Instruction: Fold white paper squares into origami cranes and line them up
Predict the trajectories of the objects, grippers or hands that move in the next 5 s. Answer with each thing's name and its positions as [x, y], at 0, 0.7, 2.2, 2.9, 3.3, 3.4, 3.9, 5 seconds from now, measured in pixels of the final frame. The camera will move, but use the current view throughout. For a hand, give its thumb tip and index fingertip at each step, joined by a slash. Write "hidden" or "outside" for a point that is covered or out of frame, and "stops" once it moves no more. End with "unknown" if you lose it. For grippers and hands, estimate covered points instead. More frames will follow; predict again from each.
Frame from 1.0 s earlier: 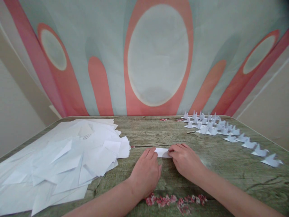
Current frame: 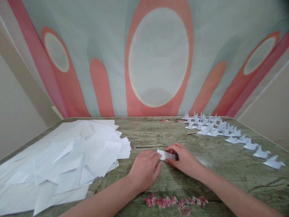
small folded white paper: [166, 156] [166, 157] [161, 153] [161, 156] [161, 158] [161, 157] stops
left hand: [160, 164]/[163, 159] [159, 162]/[161, 149] [159, 155]/[159, 147] [161, 157]/[161, 149] [161, 156]/[161, 150] [161, 155]/[161, 150] [163, 159]/[162, 149] [163, 158]/[162, 147]
right hand: [167, 160]/[167, 154] [168, 155]/[169, 154] [168, 155]/[164, 150] [169, 154]/[166, 147] [168, 155]/[165, 149] stops

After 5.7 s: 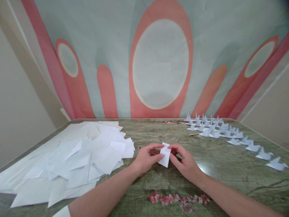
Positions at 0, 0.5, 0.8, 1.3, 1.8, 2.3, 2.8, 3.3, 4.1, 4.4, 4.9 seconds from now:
small folded white paper: [165, 156] [165, 157] [166, 154] [166, 156] [164, 156] [164, 156] [164, 156] [165, 157] [165, 159] [164, 158] [164, 162]
left hand: [166, 157]/[165, 148] [166, 157]/[166, 150] [165, 157]/[165, 150] [165, 156]/[166, 151] [166, 156]/[165, 150] [166, 156]/[164, 152] [168, 160]/[167, 153] [165, 152]/[168, 152] [165, 154]/[163, 156] [164, 152]/[160, 153] [166, 156]/[163, 155]
right hand: [171, 155]/[168, 150] [171, 156]/[167, 154] [172, 154]/[169, 151] [171, 154]/[169, 152] [170, 155]/[168, 153] [171, 154]/[168, 153] [170, 154]/[167, 153] [170, 151]/[168, 154] [170, 153]/[169, 152] [172, 152]/[168, 156] [168, 156]/[169, 161]

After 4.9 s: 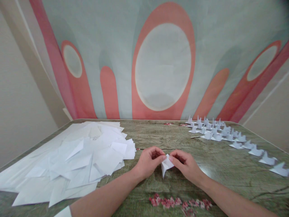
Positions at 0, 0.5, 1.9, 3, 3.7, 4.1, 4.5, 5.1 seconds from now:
small folded white paper: [166, 165] [169, 152] [166, 156] [167, 158] [168, 159] [168, 160] [169, 161] [169, 163]
left hand: [168, 158]/[165, 157] [163, 154]/[166, 151] [164, 156]/[164, 156] [167, 159]/[167, 160] [166, 158]/[167, 156] [167, 158]/[167, 158] [166, 159]/[166, 161] [167, 159]/[167, 166]
right hand: [170, 158]/[170, 163] [175, 149]/[174, 152] [171, 157]/[170, 159] [171, 160]/[165, 157] [171, 160]/[167, 160] [172, 159]/[167, 159] [171, 160]/[168, 160] [170, 156]/[169, 161]

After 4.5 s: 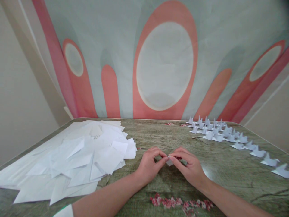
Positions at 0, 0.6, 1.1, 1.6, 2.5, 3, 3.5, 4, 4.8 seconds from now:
left hand: [168, 158]/[167, 161] [168, 159]/[168, 165] [170, 163]/[166, 170] [169, 162]/[166, 169] [169, 162]/[166, 169] [166, 158]/[167, 164] [166, 157]/[165, 164] [168, 160]/[165, 167] [172, 164]/[167, 171]

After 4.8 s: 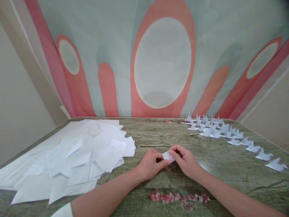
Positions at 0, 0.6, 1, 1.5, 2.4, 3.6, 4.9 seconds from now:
left hand: [170, 161]/[166, 168] [165, 155]/[168, 154] [168, 166]/[171, 165] [173, 177]/[173, 164] [176, 180]/[172, 162] [168, 174]/[172, 166] [169, 182]/[172, 170]
right hand: [170, 151]/[171, 156] [170, 153]/[172, 158] [171, 153]/[173, 156] [171, 154]/[171, 151] [177, 161]/[168, 156] [178, 163]/[171, 159] [174, 162]/[174, 164]

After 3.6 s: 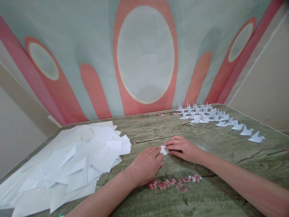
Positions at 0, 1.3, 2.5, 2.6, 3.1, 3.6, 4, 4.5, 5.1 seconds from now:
left hand: [163, 164]/[166, 156] [164, 171]/[166, 160] [166, 174]/[166, 159] [165, 174]/[165, 158] [165, 173]/[165, 160] [164, 174]/[165, 159] [163, 174]/[164, 159] [160, 165]/[163, 160] [156, 163]/[163, 160]
right hand: [171, 153]/[165, 150] [167, 152]/[168, 154] stops

